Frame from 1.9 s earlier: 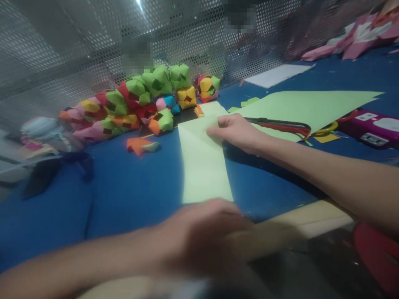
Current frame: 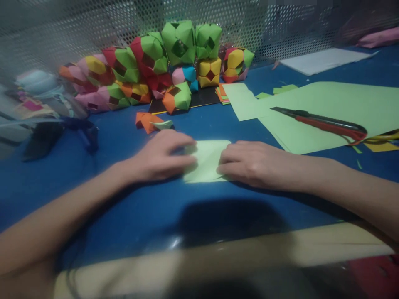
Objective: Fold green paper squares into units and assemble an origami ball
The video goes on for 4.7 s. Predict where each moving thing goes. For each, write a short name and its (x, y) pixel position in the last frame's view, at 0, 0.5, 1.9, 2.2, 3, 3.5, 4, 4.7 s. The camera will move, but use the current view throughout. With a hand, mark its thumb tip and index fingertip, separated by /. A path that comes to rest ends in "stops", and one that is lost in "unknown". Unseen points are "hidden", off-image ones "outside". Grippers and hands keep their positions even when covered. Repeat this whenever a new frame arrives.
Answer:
small folded green paper: (208, 161) (208, 161) (209, 162) (209, 163) (209, 160) (208, 160) (203, 157) (196, 170)
right hand: (225, 171)/(224, 176) (233, 172)/(237, 179) (244, 174)/(237, 187) (243, 174)/(236, 187) (241, 175)/(236, 185) (237, 180)/(237, 186) (207, 185)/(193, 177) (196, 172)/(186, 154)

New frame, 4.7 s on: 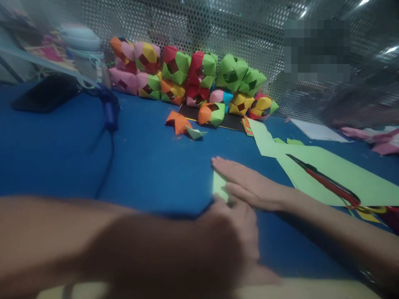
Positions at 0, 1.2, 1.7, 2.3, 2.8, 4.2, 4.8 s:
small folded green paper: (221, 185) (227, 186) (238, 167) (222, 159) (225, 159) (229, 164) (228, 162)
red and black utility knife: (325, 180) (325, 180) (325, 180) (325, 180) (316, 172) (265, 160) (276, 157)
left hand: (277, 288)/(244, 223) (273, 277)/(245, 224) (263, 219)/(246, 199) (213, 147)/(221, 148) (223, 167)/(216, 148) (212, 165)/(213, 171) (213, 156)/(216, 156)
right hand: (224, 188)/(210, 166) (226, 182)/(212, 161) (247, 166)/(243, 164) (240, 171)/(228, 174) (307, 165)/(314, 159) (271, 165)/(261, 159) (278, 163)/(269, 155)

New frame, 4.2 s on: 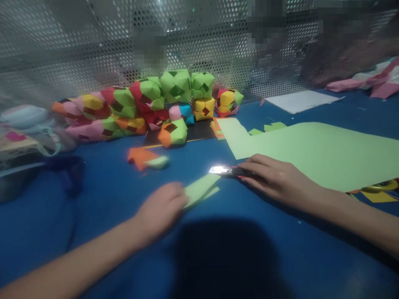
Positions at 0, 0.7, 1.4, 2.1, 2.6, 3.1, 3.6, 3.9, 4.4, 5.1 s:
red and black utility knife: (238, 172) (247, 169) (242, 180) (254, 190) (259, 191) (255, 187) (255, 187) (256, 189) (259, 193) (261, 197)
left hand: (180, 200)/(186, 203) (177, 192)/(184, 187) (179, 186)/(184, 178) (191, 202)/(198, 194) (191, 203)/(198, 194) (191, 203)/(197, 192) stops
right hand: (244, 177)/(236, 170) (248, 175)/(238, 166) (244, 182)/(234, 176) (253, 193)/(242, 188) (260, 196)/(249, 193) (252, 190)/(238, 184) (257, 190)/(241, 185) (257, 193)/(241, 187) (258, 198)/(246, 193) (261, 202)/(247, 194)

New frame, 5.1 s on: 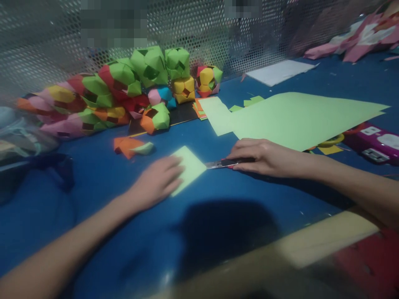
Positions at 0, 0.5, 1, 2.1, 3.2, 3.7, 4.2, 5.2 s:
red and black utility knife: (232, 163) (234, 168) (230, 178) (207, 195) (243, 134) (266, 144) stops
left hand: (181, 181)/(184, 171) (181, 181)/(183, 171) (182, 180)/(184, 172) (184, 180)/(186, 172) (184, 180)/(186, 172) (183, 180)/(185, 171) (184, 180)/(186, 172) (166, 159)/(161, 141)
right hand: (234, 168)/(225, 165) (234, 173)/(224, 169) (232, 182)/(221, 178) (212, 199)/(202, 193) (240, 137)/(239, 134) (194, 145)/(197, 148) (188, 143)/(194, 144) (185, 161)/(174, 142)

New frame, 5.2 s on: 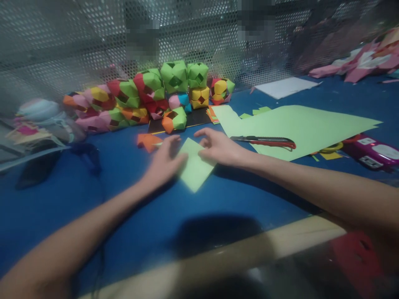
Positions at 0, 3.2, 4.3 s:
small folded green paper: (196, 164) (185, 162) (194, 200)
yellow and red scissors: (334, 148) (360, 173) (256, 213)
left hand: (186, 153)/(181, 138) (180, 153)/(175, 149) (179, 186)/(176, 182)
right hand: (202, 155)/(192, 139) (337, 180)/(325, 182) (241, 215)/(223, 201)

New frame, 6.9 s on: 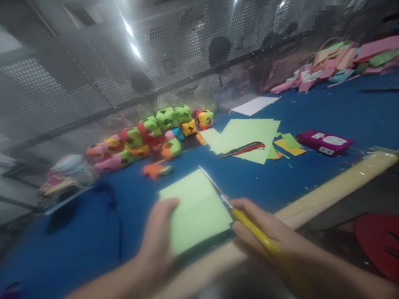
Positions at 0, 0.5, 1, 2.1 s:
small folded green paper: hidden hidden (194, 209) (187, 185)
yellow and red scissors: (240, 215) (241, 216) (247, 205) (280, 150)
right hand: (225, 219)/(223, 214) (223, 219)/(223, 217) (231, 209)/(232, 206) (204, 165)/(204, 164)

